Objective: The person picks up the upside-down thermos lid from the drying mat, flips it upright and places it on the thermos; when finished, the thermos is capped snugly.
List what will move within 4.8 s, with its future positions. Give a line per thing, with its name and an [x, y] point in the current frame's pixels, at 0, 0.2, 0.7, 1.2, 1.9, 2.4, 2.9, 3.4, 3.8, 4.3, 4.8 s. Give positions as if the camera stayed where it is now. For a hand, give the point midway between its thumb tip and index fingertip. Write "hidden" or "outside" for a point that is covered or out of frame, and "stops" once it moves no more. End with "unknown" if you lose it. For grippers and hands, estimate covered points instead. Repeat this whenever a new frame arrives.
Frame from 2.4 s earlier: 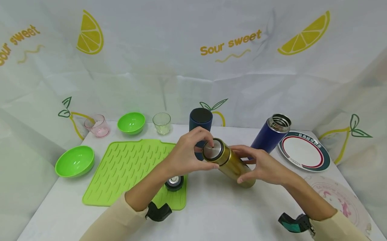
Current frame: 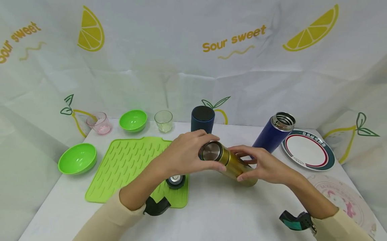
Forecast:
gold thermos body: [236, 167] [236, 168] [235, 168] [235, 168] [236, 168] [236, 168] [236, 162] [233, 147] [235, 141] stops
gold lid with silver top: [214, 153] [216, 157] [215, 159] [213, 156] [216, 158] [215, 159] [223, 145] [233, 125] [242, 119] [245, 117] [246, 117]
left hand: [226, 157] [226, 158] [226, 161] [227, 160] [225, 170] [224, 170] [210, 153] [183, 160] [180, 168] [180, 179] [180, 180]
right hand: [237, 165] [237, 166] [236, 166] [236, 166] [238, 167] [237, 167] [241, 158] [243, 142] [244, 137] stops

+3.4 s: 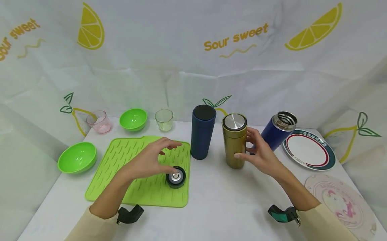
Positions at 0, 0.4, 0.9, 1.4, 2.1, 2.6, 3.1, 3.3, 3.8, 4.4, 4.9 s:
gold thermos body: [235, 147] [236, 140] [236, 138] [237, 138] stops
gold lid with silver top: [235, 125] [243, 118] [246, 116] stops
blue lid with black top: [176, 177] [176, 177] [175, 177] [175, 177] [176, 177] [186, 161] [217, 148] [219, 151] [217, 155] stops
left hand: [184, 159] [181, 167] [181, 178] [181, 180] [181, 179] [193, 162] [219, 151] [221, 153] [220, 157] [216, 155] [219, 156]
right hand: [244, 142] [245, 136] [246, 135] [246, 135] [248, 136] [265, 142] [240, 144] [233, 153] [229, 159] [230, 162] [230, 157]

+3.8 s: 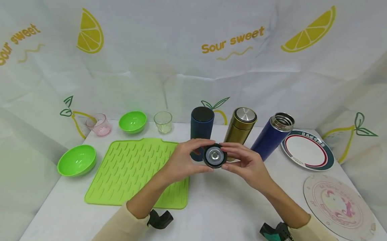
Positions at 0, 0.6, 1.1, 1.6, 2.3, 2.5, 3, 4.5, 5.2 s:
blue lid with black top: [215, 156] [214, 158] [215, 155] [214, 157] [215, 157] [214, 157] [210, 158] [196, 163] [196, 163]
left hand: [219, 158] [214, 156] [217, 157] [219, 159] [219, 164] [219, 165] [216, 166] [202, 171] [202, 171]
right hand: [227, 160] [228, 163] [229, 158] [228, 161] [227, 164] [226, 164] [229, 164] [283, 136] [279, 138]

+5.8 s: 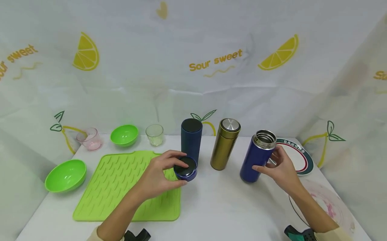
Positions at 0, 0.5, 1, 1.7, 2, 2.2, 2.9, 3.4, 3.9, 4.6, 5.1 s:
bright blue thermos body: [257, 157] [243, 168] [233, 174] [232, 180] stops
blue lid with black top: [186, 169] [191, 163] [204, 162] [211, 166] [210, 166] [210, 166] [211, 168] [209, 167] [210, 167] [206, 168] [205, 168]
left hand: [191, 176] [196, 172] [207, 171] [214, 172] [214, 173] [213, 173] [216, 171] stops
right hand: [264, 155] [250, 168] [238, 173] [232, 177] [232, 177] stops

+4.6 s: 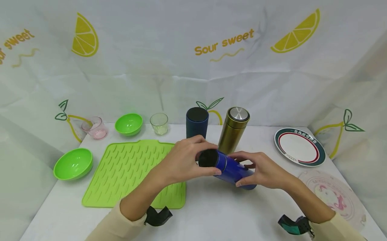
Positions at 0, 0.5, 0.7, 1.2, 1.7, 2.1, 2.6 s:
left hand: [223, 163] [223, 163] [223, 165] [221, 168] [222, 163] [220, 171] [217, 174]

